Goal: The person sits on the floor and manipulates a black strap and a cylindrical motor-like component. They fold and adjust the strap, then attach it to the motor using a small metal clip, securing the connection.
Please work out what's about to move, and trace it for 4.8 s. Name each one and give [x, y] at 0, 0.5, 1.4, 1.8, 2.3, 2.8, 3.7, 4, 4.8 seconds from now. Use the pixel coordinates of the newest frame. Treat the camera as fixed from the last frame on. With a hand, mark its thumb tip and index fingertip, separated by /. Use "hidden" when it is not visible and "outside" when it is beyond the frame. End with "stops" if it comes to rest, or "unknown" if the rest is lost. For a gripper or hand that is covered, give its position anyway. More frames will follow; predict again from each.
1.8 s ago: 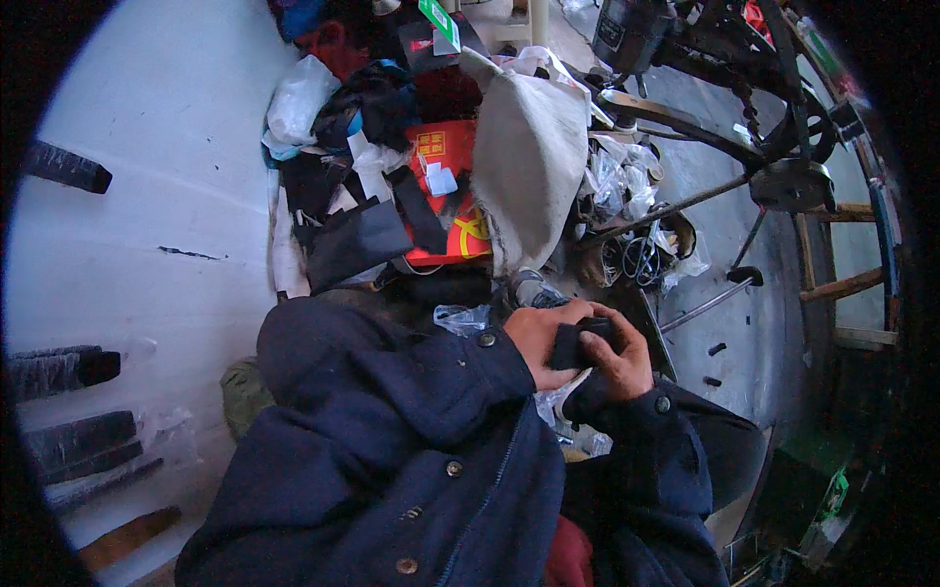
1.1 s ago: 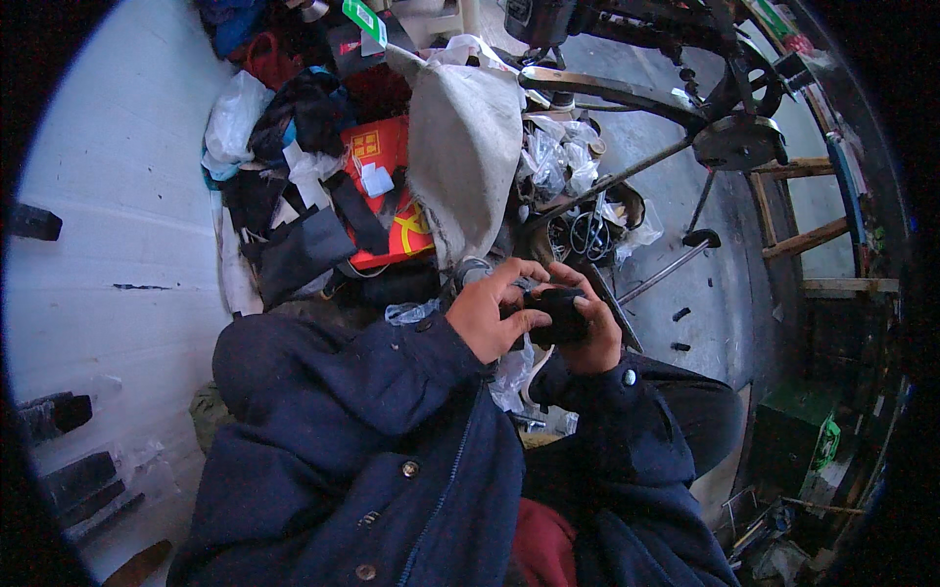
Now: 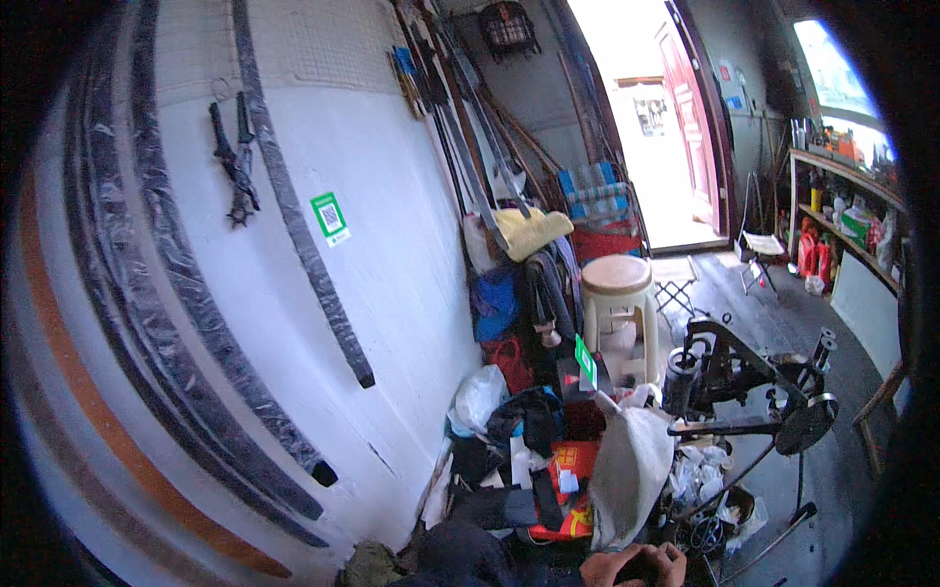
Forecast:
black strap roll: [637, 568] [606, 563] [612, 546] [594, 534] [563, 518] [559, 514] [576, 511] [600, 512] [611, 533]
folded white tape: [568, 481] [568, 481] [568, 481] [568, 481] [568, 481] [566, 482] [598, 531] [606, 538] [612, 551]
left hand: [639, 584]/[646, 548] [600, 578]/[607, 556] [599, 562]/[603, 541] [582, 546]/[585, 534] [554, 531]/[556, 522] [549, 524]/[550, 518] [572, 526]/[570, 514] [594, 533]/[594, 520] [623, 569]/[613, 533]
right hand: [630, 571]/[642, 549] [601, 557]/[599, 551] [613, 548]/[612, 539] [620, 532]/[612, 526] [586, 491]/[592, 487] [567, 488]/[577, 482] [607, 523]/[607, 523] [611, 527]/[614, 532] [626, 521]/[626, 516]

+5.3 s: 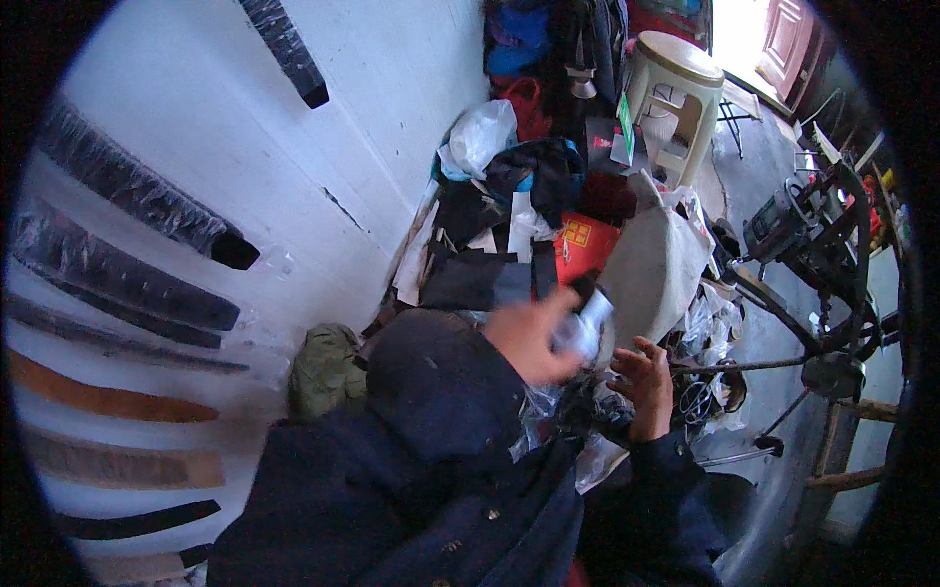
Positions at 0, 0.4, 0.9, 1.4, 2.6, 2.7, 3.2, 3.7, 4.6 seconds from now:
black strap roll: [579, 298] [419, 267] [409, 272] hidden hidden hidden hidden hidden hidden
folded white tape: [582, 332] [425, 278] [402, 288] hidden hidden hidden hidden hidden hidden
left hand: [574, 356]/[566, 301] [423, 291]/[421, 260] [389, 299]/[386, 261] [546, 227]/[550, 190] [645, 400]/[646, 396] [642, 405]/[644, 398] [651, 417]/[649, 397] [652, 422]/[642, 416] [651, 412]/[640, 417]
right hand: [659, 350]/[634, 343] [618, 380]/[610, 374] [636, 380]/[629, 378] [673, 399]/[659, 391] [661, 409]/[660, 405] [657, 410]/[656, 403] [666, 411]/[659, 402] [667, 411]/[661, 399] [659, 410]/[652, 407]

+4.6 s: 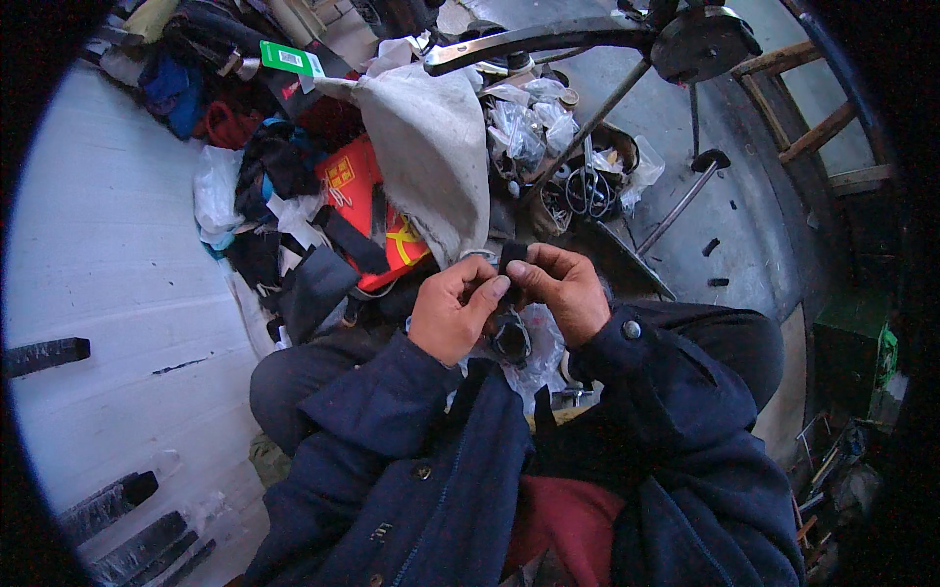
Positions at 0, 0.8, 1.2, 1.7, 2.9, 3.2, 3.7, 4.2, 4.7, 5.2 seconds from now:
short black strap piece: [511, 264] [493, 268] [493, 270] [490, 268] [443, 262] [441, 261] [434, 232] [397, 250] [417, 260] [428, 264]
large scissors: [589, 191] [589, 191] [589, 191] [589, 191] [589, 191] [586, 192] [597, 199] [482, 399] [500, 397] [502, 383]
left hand: [502, 280]/[498, 293] [487, 269]/[487, 270] [477, 258]/[484, 274] [488, 273]/[490, 279] [433, 263]/[437, 259] [434, 262]/[437, 265] [419, 234]/[428, 223] [380, 253]/[386, 246] [396, 262]/[399, 251] [412, 265]/[420, 255]
right hand: [514, 266]/[508, 266] [503, 284]/[503, 288] [505, 280]/[515, 293] [500, 287]/[505, 290] [574, 219]/[585, 209] [583, 204]/[604, 194] [574, 202]/[581, 207] [543, 395]/[493, 407] [561, 380]/[501, 415] [548, 367]/[499, 409]

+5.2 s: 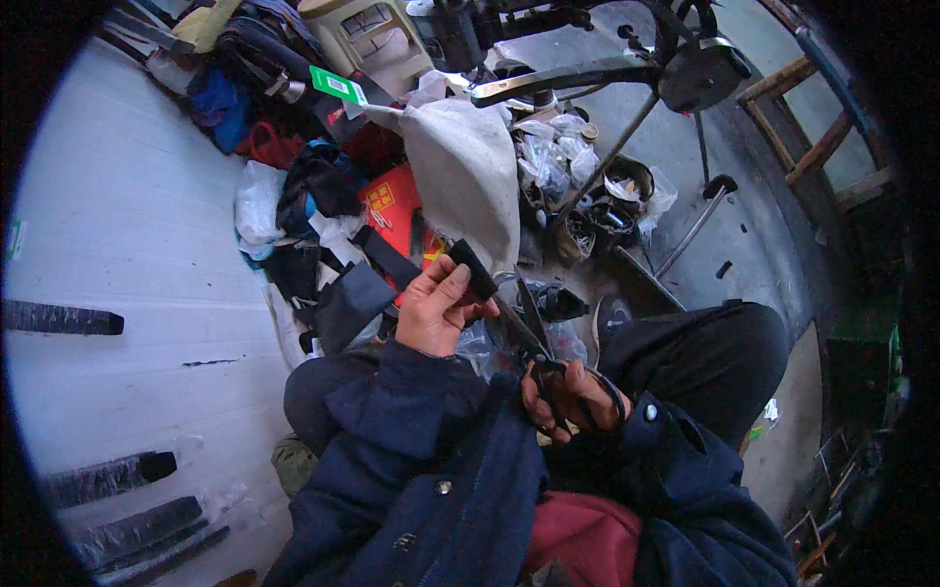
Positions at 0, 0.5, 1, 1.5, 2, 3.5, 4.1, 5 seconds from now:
short black strap piece: [472, 270] [505, 285] [507, 283] [518, 293] [528, 306] [446, 277] [408, 254] [423, 209]
large scissors: [543, 357] [554, 343] [550, 344] [554, 343] [561, 340] [589, 207] [603, 209] [603, 209]
left hand: [457, 270]/[465, 262] [493, 281]/[503, 276] [497, 283]/[501, 282] [511, 294]/[518, 284] [519, 304]/[525, 300] [451, 276]/[451, 268] [396, 253]/[408, 252] [433, 219]/[428, 214]
right hand: [580, 355]/[534, 401] [572, 345]/[534, 387] [541, 366]/[541, 396] [542, 360]/[530, 380] [554, 351]/[534, 360] [587, 209]/[599, 202] [576, 281]/[574, 260] [545, 265]/[545, 244]

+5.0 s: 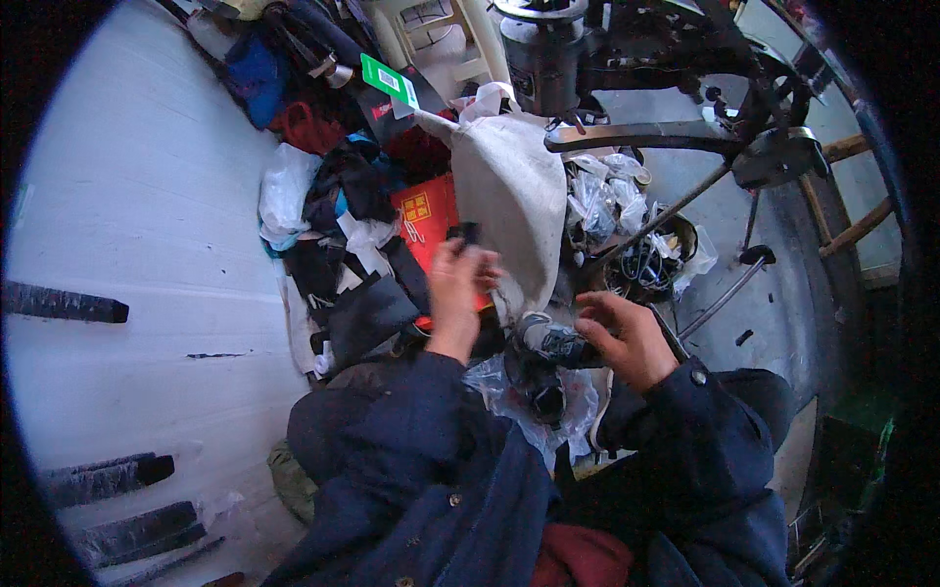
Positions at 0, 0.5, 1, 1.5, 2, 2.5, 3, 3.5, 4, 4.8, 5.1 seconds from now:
short black strap piece: [464, 238] [583, 330] [632, 316] [649, 308] [628, 309] [639, 321] [610, 325] [644, 323] [636, 328] [679, 302] [682, 307]
off-white canvas cloth: [508, 198] [508, 198] [511, 196] [501, 172] [244, 244] [290, 387] [286, 386] stops
flat metal blade: [450, 251] [450, 251] [450, 251] [450, 251] [450, 251] [450, 251] [450, 251] [499, 236] [460, 217] [447, 228] [447, 228]
gray and black sneaker: [555, 342] [555, 342] [555, 342] [555, 342] [555, 342] [555, 342] [555, 342] [555, 342] [555, 342] [555, 342] [563, 320]
left hand: [473, 251]/[468, 242] [578, 328]/[587, 330] [525, 207]/[484, 206] [504, 184]/[492, 193] [160, 270]/[142, 245] [318, 437]/[314, 420] [402, 264]/[404, 252] [494, 241]/[486, 221] [462, 219]/[443, 217] [551, 342]/[546, 338] [561, 304]/[554, 292]
right hand: [584, 328]/[586, 303] [595, 320]/[582, 317] [642, 293]/[620, 299] [658, 286]/[638, 292] [633, 289]/[613, 292] [641, 298]/[626, 302] [616, 307]/[600, 311] [649, 308]/[632, 316] [641, 310]/[626, 318] [689, 285]/[667, 281] [690, 300]/[675, 284]

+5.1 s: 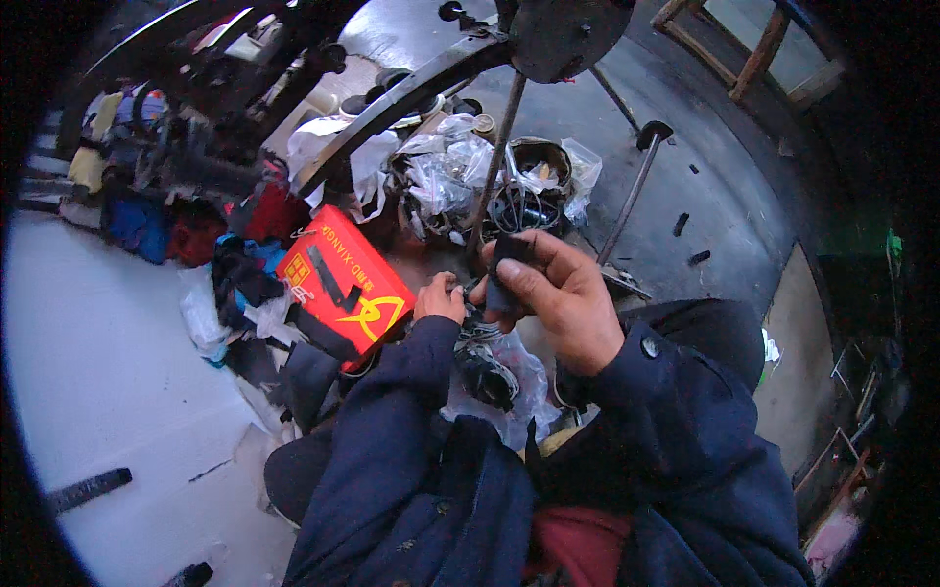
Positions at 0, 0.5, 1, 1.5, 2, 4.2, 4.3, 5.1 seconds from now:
short black strap piece: [505, 273] [501, 264] [502, 266] [401, 297] [439, 278] [487, 299] stops
gray and black sneaker: [467, 305] [479, 314] [390, 277] [316, 395] [429, 368] stops
small black lighter-like tool: hidden hidden [320, 291] [269, 328] [409, 306] [470, 304] [471, 304] [469, 316]
left hand: [460, 290]/[451, 281] [466, 296]/[459, 293] [344, 298]/[359, 279] [285, 341]/[306, 326] [414, 332]/[422, 306] [468, 332]/[459, 316] [468, 332]/[458, 317] [464, 338]/[454, 328]
right hand: [506, 262]/[488, 251] [501, 251]/[489, 247] [503, 259]/[493, 262] [421, 302]/[409, 262] [438, 269]/[446, 263] [478, 283]/[469, 286] [479, 281]/[470, 285] [486, 282]/[471, 295]

